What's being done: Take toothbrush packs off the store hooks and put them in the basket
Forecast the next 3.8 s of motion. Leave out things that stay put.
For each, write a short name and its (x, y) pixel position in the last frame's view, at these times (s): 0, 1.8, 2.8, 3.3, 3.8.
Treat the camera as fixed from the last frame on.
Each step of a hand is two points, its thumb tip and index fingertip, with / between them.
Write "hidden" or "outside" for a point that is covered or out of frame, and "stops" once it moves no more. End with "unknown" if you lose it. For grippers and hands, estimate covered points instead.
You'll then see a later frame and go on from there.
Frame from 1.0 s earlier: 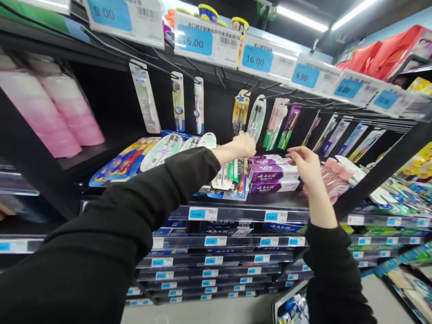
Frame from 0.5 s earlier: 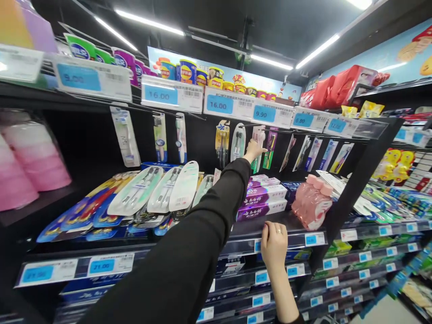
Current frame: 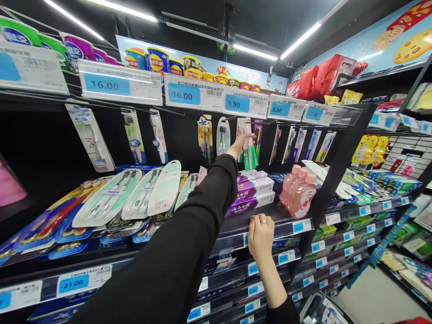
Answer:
bunch of pink and green toothbrush packs: (247, 144) (263, 167) (274, 181) (273, 187) outside
left hand: (254, 135)/(254, 135) (282, 147)/(264, 137) (299, 148)/(268, 137) (305, 160)/(275, 146) (204, 317)/(204, 274)

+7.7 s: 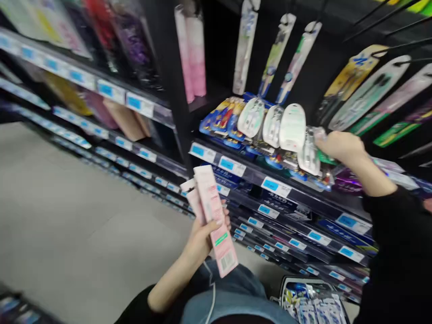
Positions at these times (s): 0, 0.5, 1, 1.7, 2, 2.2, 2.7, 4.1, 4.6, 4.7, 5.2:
bunch of pink and green toothbrush packs: (214, 219) (216, 222) (204, 206) (268, 239) (303, 280) (329, 315) outside outside outside outside outside
pink and green toothbrush pack: (323, 147) (285, 202) (223, 199) (283, 241) (318, 289) outside outside outside outside outside (352, 315)
left hand: (223, 221)/(221, 204) (225, 221)/(226, 215) (226, 223)/(226, 209) (283, 276)/(281, 255) (317, 304)/(309, 286) outside outside outside outside outside outside
right hand: (313, 140)/(324, 143) (272, 216)/(278, 202) (223, 237)/(224, 217) (257, 293)/(276, 277) (287, 320)/(305, 304) outside outside outside unknown

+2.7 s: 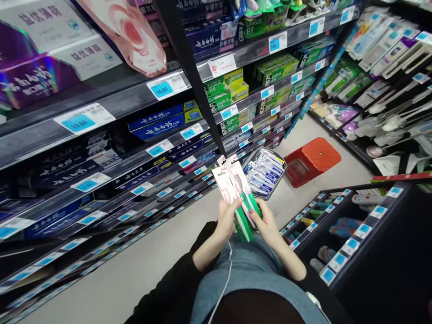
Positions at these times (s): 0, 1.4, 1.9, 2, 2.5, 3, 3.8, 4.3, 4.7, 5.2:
bunch of pink and green toothbrush packs: (233, 198) (291, 173) (292, 193) (297, 191) (297, 192) (293, 191) (297, 184) (326, 151) (328, 141) (323, 144)
pink and green toothbrush pack: (244, 191) (316, 138) (291, 148) (287, 149) (272, 155) stops
pink and green toothbrush pack: hidden hidden hidden hidden hidden hidden hidden hidden (328, 136) (311, 125)
left hand: (243, 197)/(240, 189) (295, 167)/(289, 172) (291, 185)/(288, 192) (295, 185)/(293, 191) (294, 189)/(293, 193) (291, 188)/(291, 191) (297, 179)/(296, 183) (324, 148)/(319, 149) (326, 137)/(324, 139) (320, 142)/(315, 142)
right hand: (250, 209)/(247, 203) (316, 142)/(319, 142) unknown

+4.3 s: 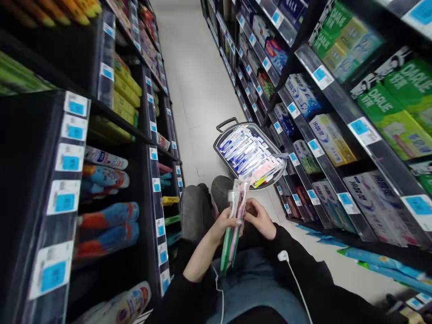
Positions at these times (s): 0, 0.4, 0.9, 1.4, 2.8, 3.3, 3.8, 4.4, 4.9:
bunch of pink and green toothbrush packs: (233, 225) (257, 258) (254, 247) (245, 219) (244, 216) (243, 215) (244, 216) (252, 216) (251, 217)
pink and green toothbrush pack: hidden (269, 259) (311, 227) (277, 186) hidden hidden hidden (269, 189) hidden
pink and green toothbrush pack: hidden hidden hidden hidden hidden hidden hidden (260, 207) (269, 205)
left hand: (241, 221)/(244, 214) (269, 256)/(266, 250) (261, 238)/(265, 230) (247, 217)/(253, 209) (244, 213)/(251, 205) (244, 212)/(251, 205) (245, 213)/(251, 206) (259, 210)/(258, 205) (257, 208)/(261, 198)
right hand: (240, 213)/(241, 206) (267, 241)/(264, 231) (322, 220)/(308, 207) (285, 180)/(286, 183) unknown

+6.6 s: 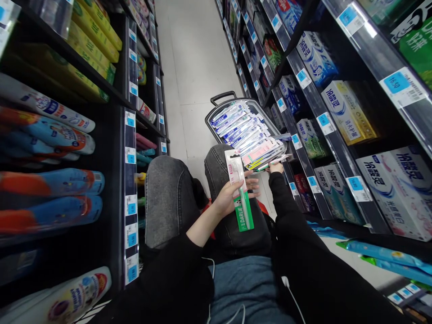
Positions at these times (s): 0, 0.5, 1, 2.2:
bunch of pink and green toothbrush packs: (239, 191) (239, 190) (239, 190) (265, 175)
right hand: (267, 162)/(266, 163) (261, 167)/(260, 168) (263, 160)/(261, 163) (275, 191)/(271, 180)

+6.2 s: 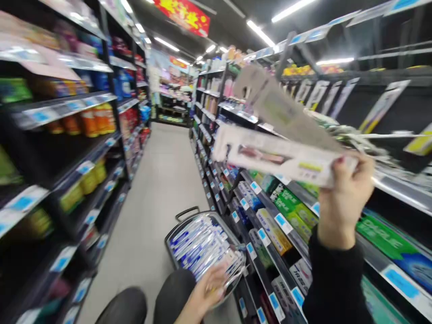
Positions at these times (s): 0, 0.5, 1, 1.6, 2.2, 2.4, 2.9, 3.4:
white pack with brown toothbrush: (283, 158) (148, 293) (145, 323) (144, 311) (157, 293) (153, 296) (157, 292) (150, 295)
white pack with pale toothbrush: (287, 112) (167, 251) (177, 275) (199, 262) (206, 259) (202, 260) (219, 247) hidden
left hand: (219, 289)/(221, 270) (164, 295)/(180, 255) outside/(173, 286) (148, 299)/(154, 289) (169, 302)/(153, 294) (165, 302)/(152, 293) (165, 299)/(154, 288) (159, 301)/(146, 294)
right hand: (338, 156)/(347, 155) (190, 299)/(194, 295) outside (210, 291)/(191, 306) (217, 287)/(203, 297) (213, 297)/(211, 288) (216, 289)/(227, 271) unknown

